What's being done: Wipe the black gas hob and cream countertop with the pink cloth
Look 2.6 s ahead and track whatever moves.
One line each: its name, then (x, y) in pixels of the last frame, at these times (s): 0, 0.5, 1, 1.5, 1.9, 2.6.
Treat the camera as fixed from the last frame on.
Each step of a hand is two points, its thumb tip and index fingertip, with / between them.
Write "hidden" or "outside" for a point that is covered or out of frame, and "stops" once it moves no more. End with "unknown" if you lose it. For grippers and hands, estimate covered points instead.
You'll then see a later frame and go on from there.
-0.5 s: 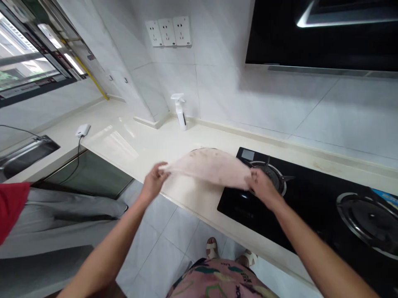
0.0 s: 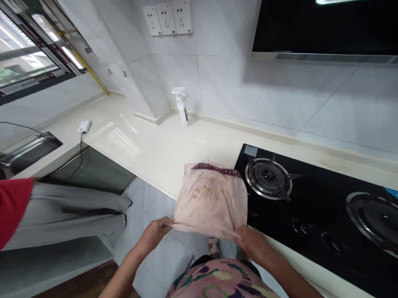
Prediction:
pink cloth: (210, 199) (166, 205) (197, 146) (202, 181) (206, 179) (216, 181)
left hand: (171, 226)/(172, 227) (95, 162)/(94, 160) (134, 134)/(129, 133) (169, 161)/(168, 162) (180, 173)/(170, 167) (204, 169)/(203, 164)
right hand: (236, 239)/(234, 237) (196, 214)/(196, 206) (226, 172)/(222, 169) (223, 186)/(220, 190) (261, 217)/(256, 214) (275, 221)/(273, 218)

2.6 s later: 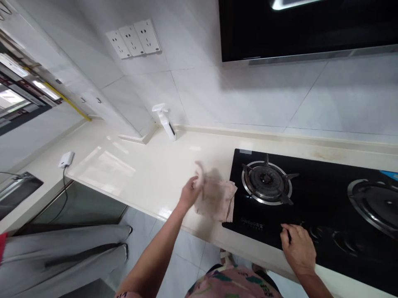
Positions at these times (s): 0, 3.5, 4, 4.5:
pink cloth: (215, 196) (137, 199) (189, 222) (170, 213)
left hand: (200, 186)/(197, 180) (152, 199)/(142, 195) (202, 234)/(190, 222) (183, 219)/(174, 211)
right hand: (283, 230)/(282, 226) (286, 233)/(286, 232) (289, 235)/(288, 233) (287, 233)/(284, 229)

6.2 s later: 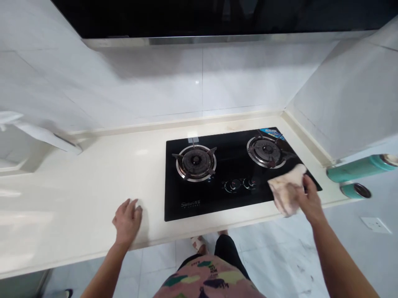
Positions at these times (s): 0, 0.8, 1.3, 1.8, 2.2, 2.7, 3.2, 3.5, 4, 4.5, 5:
pink cloth: (288, 189) (187, 206) (205, 195) (209, 198) (209, 194) (212, 184) (211, 184) (222, 162) (223, 150) (229, 139) (226, 146)
right hand: (295, 187)/(301, 178) (179, 226)/(176, 211) (203, 202)/(198, 204) (207, 212)/(196, 203) (212, 192)/(207, 189) (219, 180)/(211, 180) (214, 188)/(211, 181) (223, 164)/(216, 163) (221, 151)/(220, 147) (225, 138)/(227, 136) (220, 146)/(221, 142)

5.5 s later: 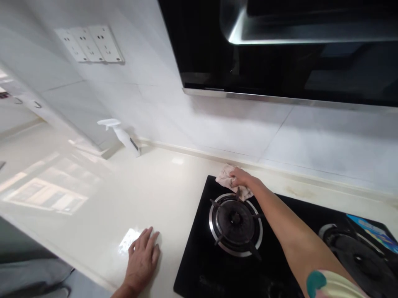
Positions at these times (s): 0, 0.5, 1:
pink cloth: (234, 182) (215, 179) (198, 192)
right hand: (229, 183)/(230, 178) (207, 188)/(207, 181) (185, 208)/(186, 200)

